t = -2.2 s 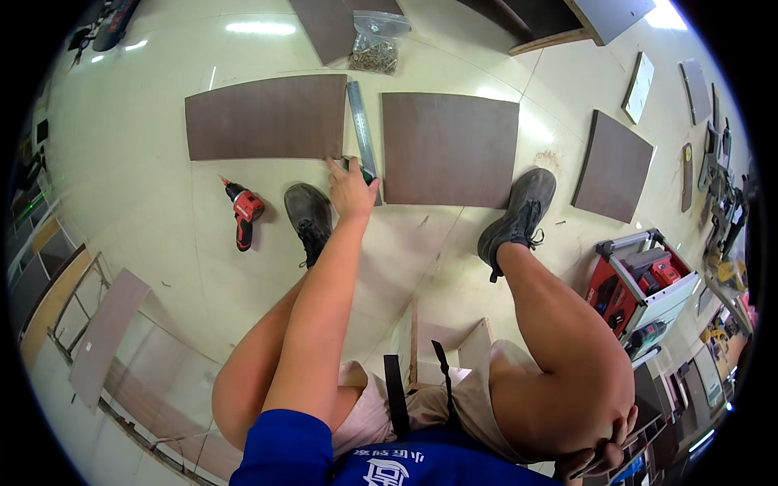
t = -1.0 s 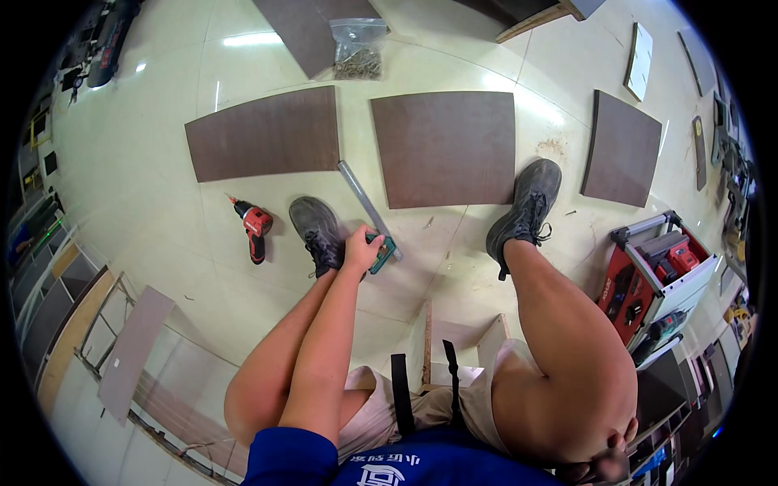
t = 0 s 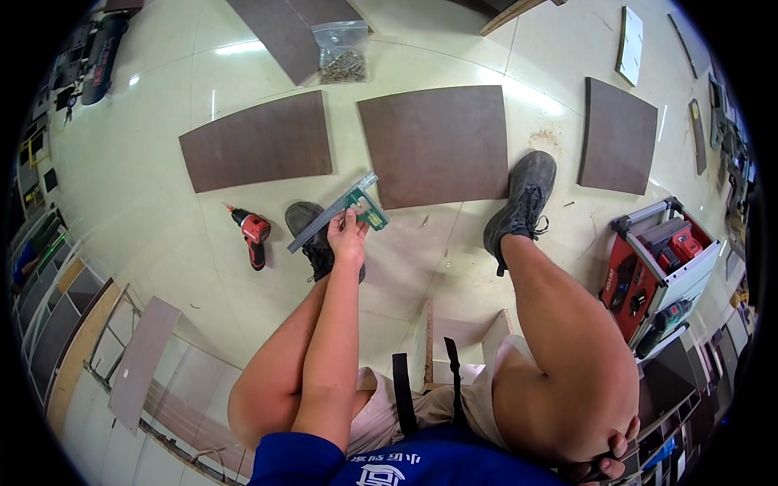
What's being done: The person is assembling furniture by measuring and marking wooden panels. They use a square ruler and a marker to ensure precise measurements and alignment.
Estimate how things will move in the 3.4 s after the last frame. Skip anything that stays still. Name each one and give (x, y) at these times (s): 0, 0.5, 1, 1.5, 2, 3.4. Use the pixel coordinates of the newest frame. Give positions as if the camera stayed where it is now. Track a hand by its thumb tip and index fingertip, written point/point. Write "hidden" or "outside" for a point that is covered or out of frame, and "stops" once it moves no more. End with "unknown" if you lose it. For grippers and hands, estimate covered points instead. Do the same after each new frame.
combination square with green head and steel blade: (345, 207) (340, 175) (347, 173) (352, 148) (390, 212) (392, 224)
left hand: (349, 210)/(349, 209) (346, 180)/(345, 178) (356, 179)/(355, 177) (355, 155)/(368, 156) (393, 215)/(411, 221) (395, 226)/(409, 228)
right hand: (578, 463)/(585, 460) (577, 463)/(585, 461) (577, 461)/(588, 457) (577, 459)/(588, 455) (582, 463)/(595, 459) (582, 445)/(601, 441)

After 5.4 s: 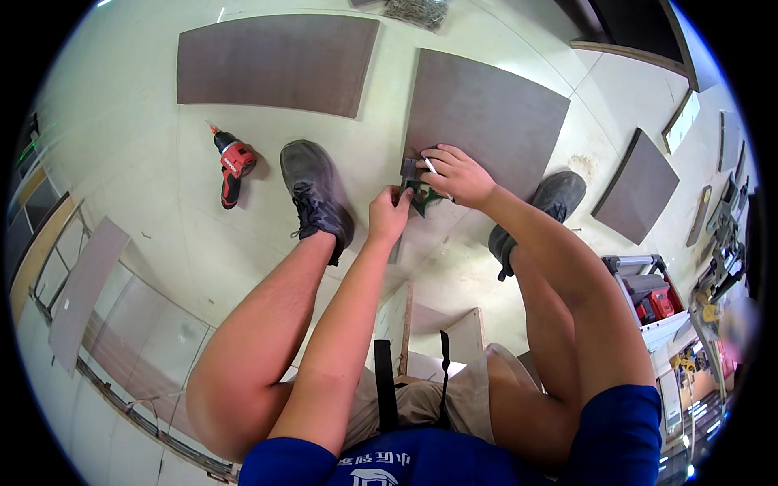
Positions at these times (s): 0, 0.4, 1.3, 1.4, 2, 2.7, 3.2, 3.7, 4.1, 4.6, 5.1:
combination square with green head and steel blade: (412, 194) (407, 201) (537, 470) (509, 472) outside outside outside stops
white marker pen: (432, 169) (441, 169) (587, 456) (573, 456) outside outside outside outside outside outside outside
left hand: (406, 190)/(399, 194) (402, 190)/(401, 196) outside/(489, 461) outside/(476, 459) outside outside outside outside/(399, 483) stops
right hand: (434, 185)/(425, 178) (429, 193)/(427, 177) (519, 471)/(560, 450) (507, 468)/(547, 451) outside/(522, 481) outside outside outside outside outside outside

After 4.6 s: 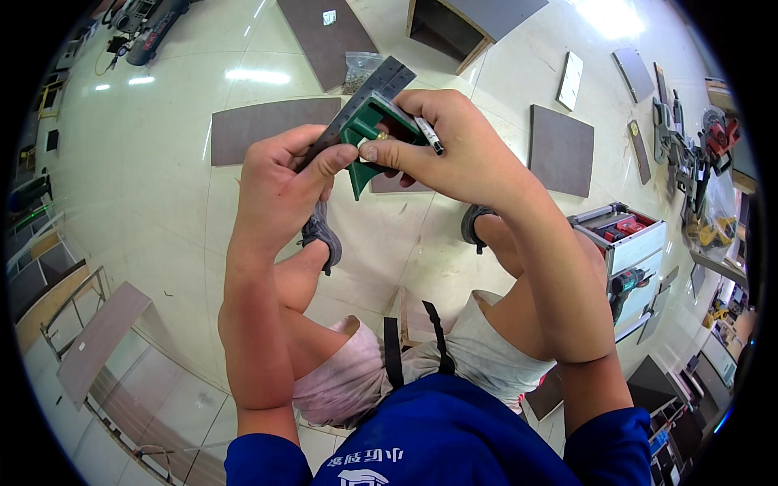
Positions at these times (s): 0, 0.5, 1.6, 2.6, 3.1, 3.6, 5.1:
combination square with green head and steel blade: (360, 119) (360, 119) (364, 121) (363, 118) (367, 117) (367, 106) (394, 205)
white marker pen: (428, 134) (428, 134) (432, 136) (431, 123) (433, 121) (436, 91) (415, 178)
left hand: (354, 150)/(346, 151) (355, 149)/(347, 151) (358, 152)/(355, 144) (359, 147)/(352, 152) (365, 147)/(358, 152) (366, 137)/(365, 136) (389, 211)/(388, 227)
right hand: (366, 151)/(387, 147) (366, 151)/(387, 146) (372, 149)/(388, 143) (374, 139)/(379, 118) (381, 142)/(388, 120) (390, 118)/(404, 97) (416, 196)/(408, 188)

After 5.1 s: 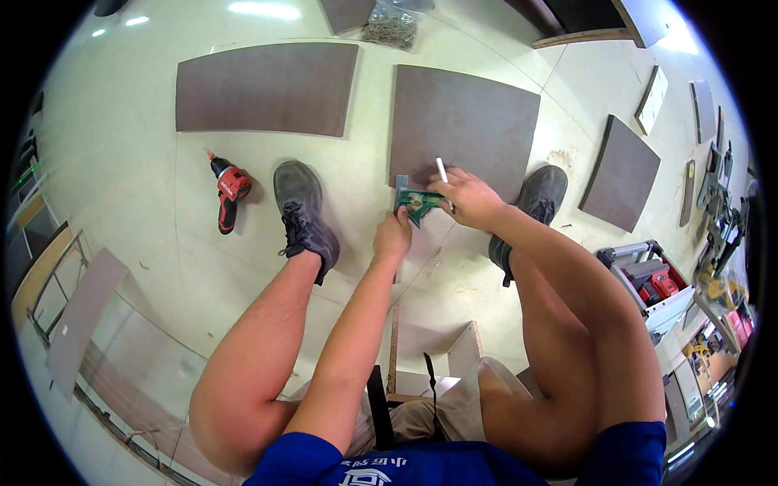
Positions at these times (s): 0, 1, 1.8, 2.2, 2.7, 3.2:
white marker pen: (444, 177) (420, 177) (421, 176) (420, 174) (418, 175) (410, 176)
right hand: (442, 203)/(433, 189) (422, 201)/(412, 188) (419, 201)/(412, 188) (418, 201)/(411, 187) (413, 184)/(409, 167) (407, 180)/(407, 174)

